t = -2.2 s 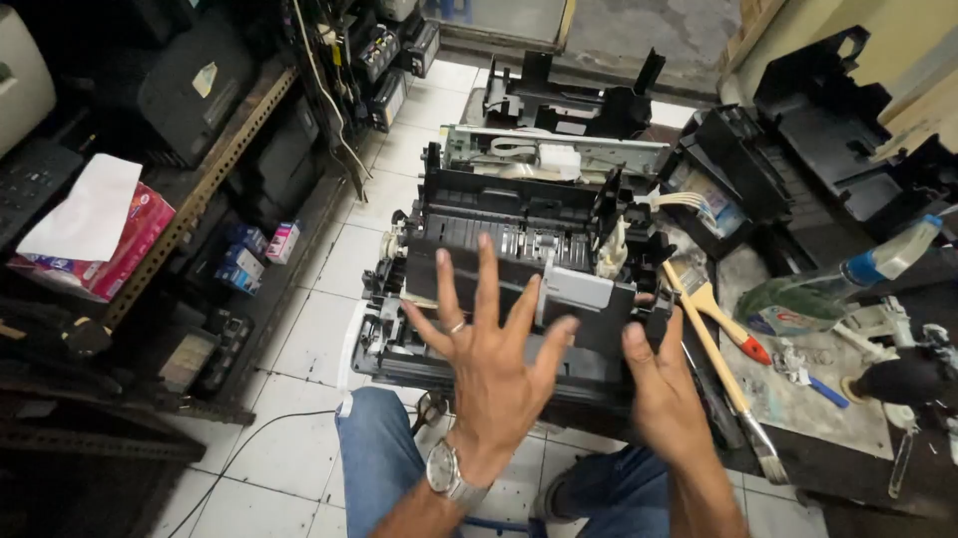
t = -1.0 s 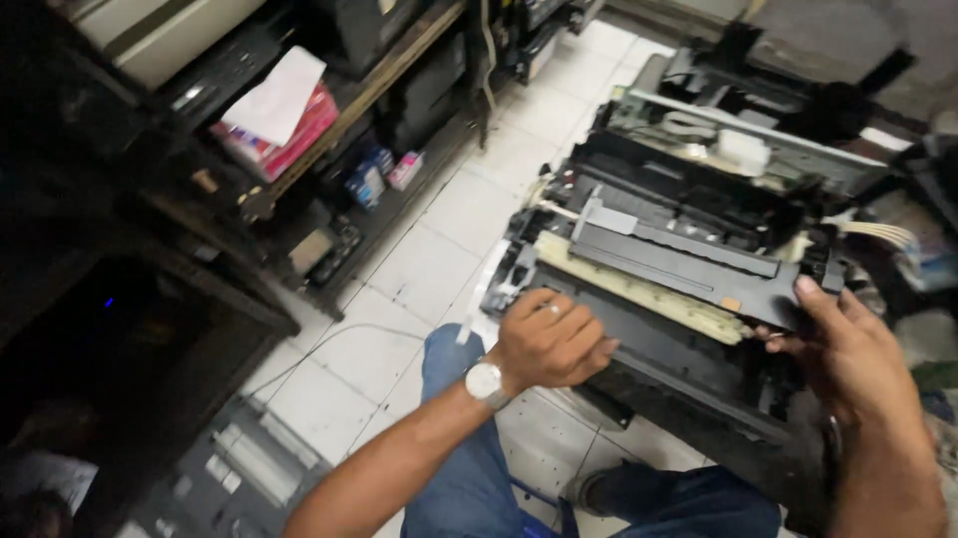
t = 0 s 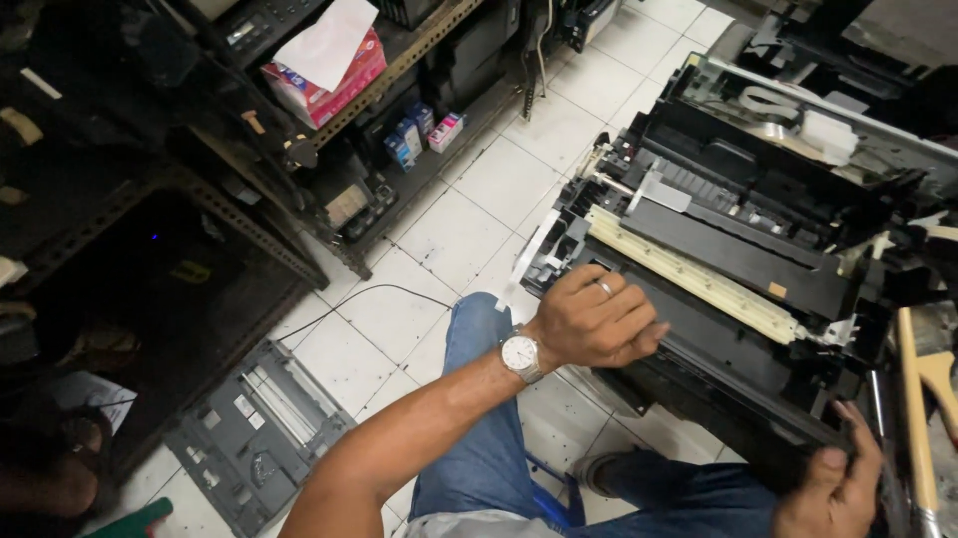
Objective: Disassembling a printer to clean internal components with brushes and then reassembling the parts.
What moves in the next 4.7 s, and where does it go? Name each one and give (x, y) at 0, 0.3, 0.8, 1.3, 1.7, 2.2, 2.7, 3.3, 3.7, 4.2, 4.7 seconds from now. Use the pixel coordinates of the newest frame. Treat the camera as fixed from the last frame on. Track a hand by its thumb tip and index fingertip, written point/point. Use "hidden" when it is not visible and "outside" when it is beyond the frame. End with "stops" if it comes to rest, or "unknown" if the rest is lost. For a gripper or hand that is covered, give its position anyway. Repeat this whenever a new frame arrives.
long thin wooden-handled brush: (916, 441) (916, 441) (916, 441) (916, 441) (916, 441) (916, 441) (916, 441) (915, 437) outside outside outside
right hand: (836, 456)/(844, 410) (852, 450)/(844, 409) (831, 382)/(827, 374) (843, 395)/(832, 382) (936, 502)/(904, 500) (874, 488)/(905, 485) (912, 455)/(924, 456) outside outside outside outside

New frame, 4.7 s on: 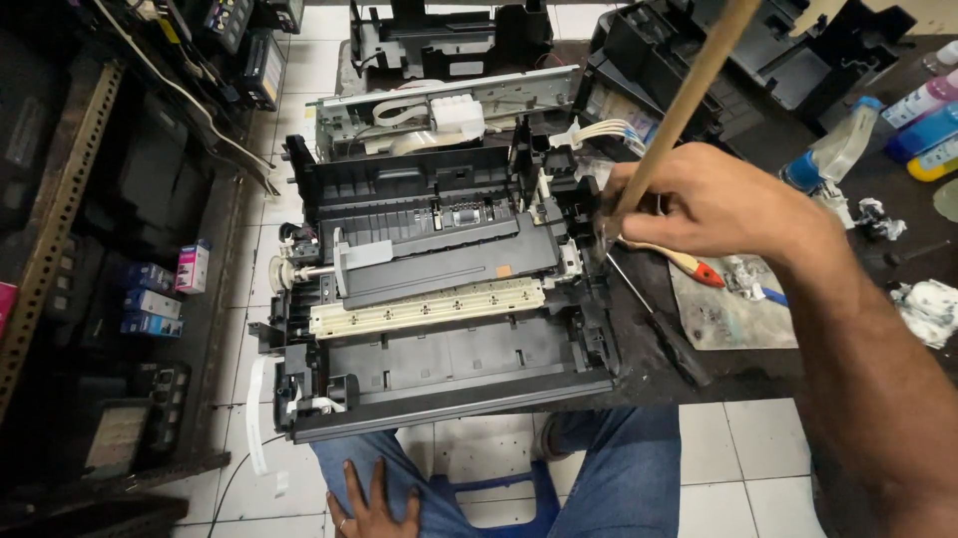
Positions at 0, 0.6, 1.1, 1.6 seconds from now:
long thin wooden-handled brush: (681, 108) (655, 78) (651, 112) (606, 204)
right hand: (611, 224)/(629, 233) (627, 145)/(633, 154) (634, 161)/(640, 178) (596, 267)/(603, 261)

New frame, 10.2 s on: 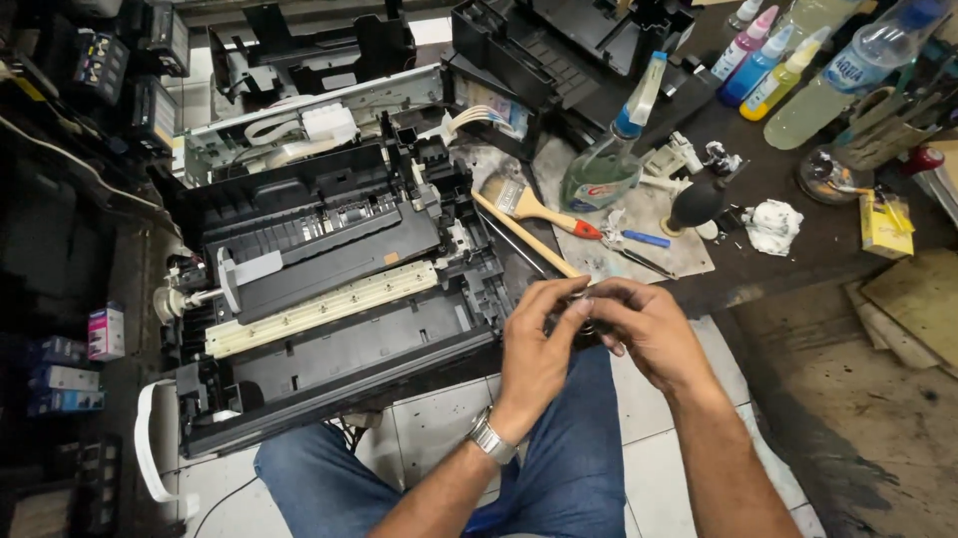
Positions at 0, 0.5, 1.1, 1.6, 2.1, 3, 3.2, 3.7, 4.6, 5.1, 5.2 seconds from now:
long thin wooden-handled brush: (557, 263) (565, 270) (821, 235) (849, 400) (825, 413) (789, 397) (789, 383) (771, 387) (759, 389) (813, 380) (823, 367)
small metal coil spring: (582, 300) (577, 301) (556, 291) (577, 281) (576, 284) (561, 288) (559, 287) (565, 282) (574, 294) (585, 290) (586, 286)
left hand: (587, 302)/(589, 278) (560, 296)/(562, 264) (561, 296)/(560, 275) (581, 291)/(577, 272) (582, 292)/(582, 271) (569, 292)/(568, 269) (570, 290)/(567, 271) (577, 287)/(564, 272) (564, 277)/(570, 290) (570, 285)/(576, 265) (572, 280)/(578, 258)
right hand: (581, 300)/(582, 297) (588, 291)/(599, 276) (752, 312)/(786, 262) (713, 365)/(731, 363) (693, 360)/(701, 356) (679, 361)/(701, 358) (689, 327)/(719, 324) (694, 314)/(722, 326) (699, 323)/(727, 333) (745, 325)/(787, 335) (760, 340)/(792, 337)

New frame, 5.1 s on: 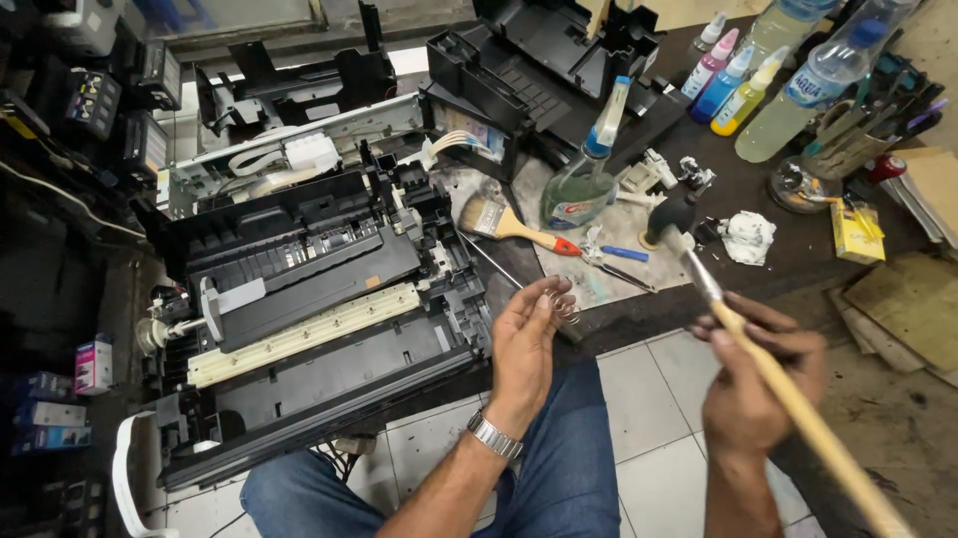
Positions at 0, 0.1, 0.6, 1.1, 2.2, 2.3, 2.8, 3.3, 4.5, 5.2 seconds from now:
long thin wooden-handled brush: (781, 386) (790, 372) (761, 372) (721, 435) (582, 292) (581, 282) (562, 268) (553, 297) stops
small metal coil spring: (563, 305) (564, 301) (564, 304) (556, 305) (550, 303) (550, 312) (462, 282) (338, 240) (289, 333) (283, 333)
left hand: (548, 301)/(554, 281) (549, 295)/(555, 274) (556, 300)/(567, 282) (539, 296)/(554, 275) (545, 318)/(542, 285) (557, 324)/(543, 287) (507, 327)/(488, 254) (348, 278)/(313, 202) (264, 354)/(262, 302) (259, 343)/(271, 316)
right hand: (716, 334)/(755, 342) (730, 348)/(760, 344) (665, 348)/(686, 346) (616, 397)/(624, 397) (595, 307)/(615, 300) (581, 292)/(599, 286) (564, 281)/(577, 258) (341, 299)/(343, 191) (292, 350)/(275, 300) (288, 333)/(283, 322)

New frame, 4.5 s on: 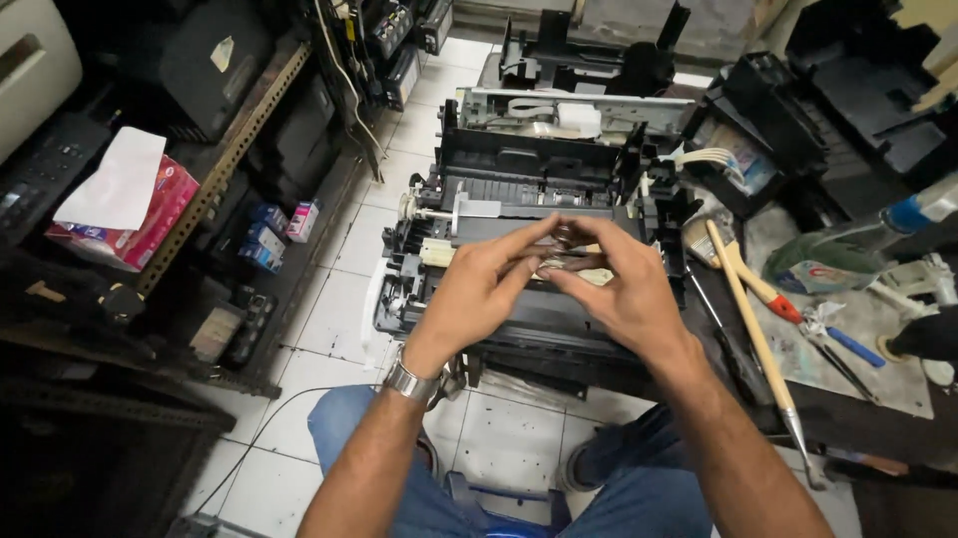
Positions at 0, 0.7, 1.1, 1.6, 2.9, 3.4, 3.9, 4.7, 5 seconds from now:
small metal coil spring: (557, 254) (548, 253) (545, 254) (555, 250) (547, 260) (549, 250) (536, 239) (536, 233) (540, 231)
left hand: (531, 261)/(557, 218) (530, 250)/(545, 235) (528, 252)/(550, 234) (535, 257)/(546, 221) (539, 256)/(546, 231) (527, 244)/(547, 231) (525, 252)/(533, 216) (521, 247)/(518, 213) (519, 240)/(513, 212)
right hand: (545, 270)/(559, 223) (550, 255)/(553, 243) (559, 259)/(559, 247) (546, 265)/(561, 232) (545, 267)/(547, 254) (536, 270)/(553, 228) (558, 250)/(561, 220) (563, 249)/(561, 222) (577, 240)/(571, 214)

